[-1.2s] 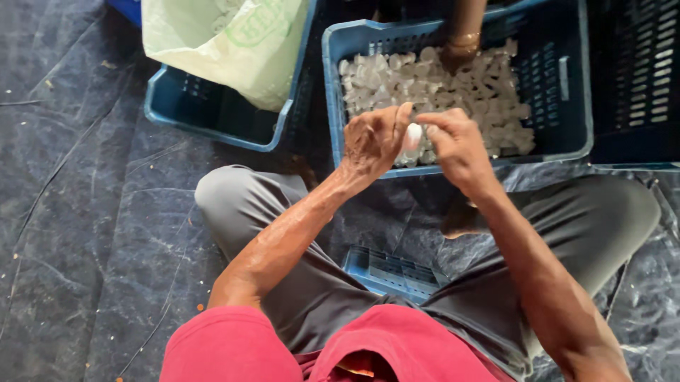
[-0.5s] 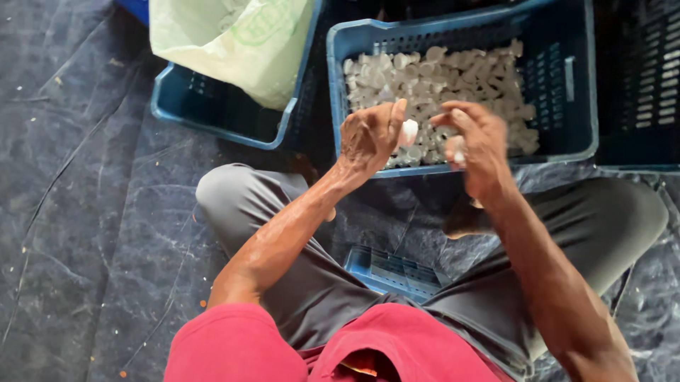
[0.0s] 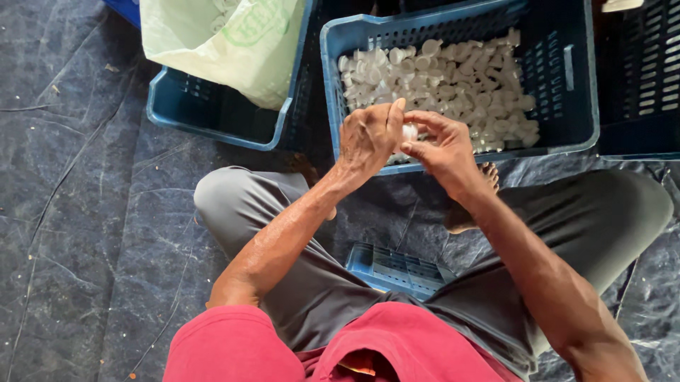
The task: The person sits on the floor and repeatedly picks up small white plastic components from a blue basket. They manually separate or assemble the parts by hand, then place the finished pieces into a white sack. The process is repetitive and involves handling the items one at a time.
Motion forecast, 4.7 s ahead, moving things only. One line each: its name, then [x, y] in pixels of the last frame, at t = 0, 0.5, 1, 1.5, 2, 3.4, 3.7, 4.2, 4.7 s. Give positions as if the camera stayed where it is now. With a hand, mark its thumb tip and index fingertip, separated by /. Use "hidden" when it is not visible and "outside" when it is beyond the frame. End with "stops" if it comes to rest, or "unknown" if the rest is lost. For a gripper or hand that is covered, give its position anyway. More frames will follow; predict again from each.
white plastic spout component: [409, 133] [410, 117] [391, 105] hidden hidden hidden hidden hidden hidden
bunch of white plastic rings: [463, 143] [471, 134] [479, 125] [594, 115] [593, 123] hidden hidden hidden hidden
white plastic spout component: hidden hidden hidden hidden hidden [373, 110] [375, 92] [426, 137] [432, 153]
left hand: [401, 103]/[395, 121] [404, 120]/[405, 109] [378, 103]/[379, 121] [632, 45]/[644, 16] [388, 118]/[389, 118] [377, 104]/[372, 88] [382, 97]/[367, 79] [420, 154]/[417, 131] [423, 162]/[416, 152]
right hand: [403, 144]/[402, 118] [419, 127]/[424, 103] [492, 105]/[473, 84] [642, 91]/[605, 66] [655, 101]/[612, 92] outside outside/[390, 22] [437, 124]/[427, 142] [438, 126]/[430, 150]

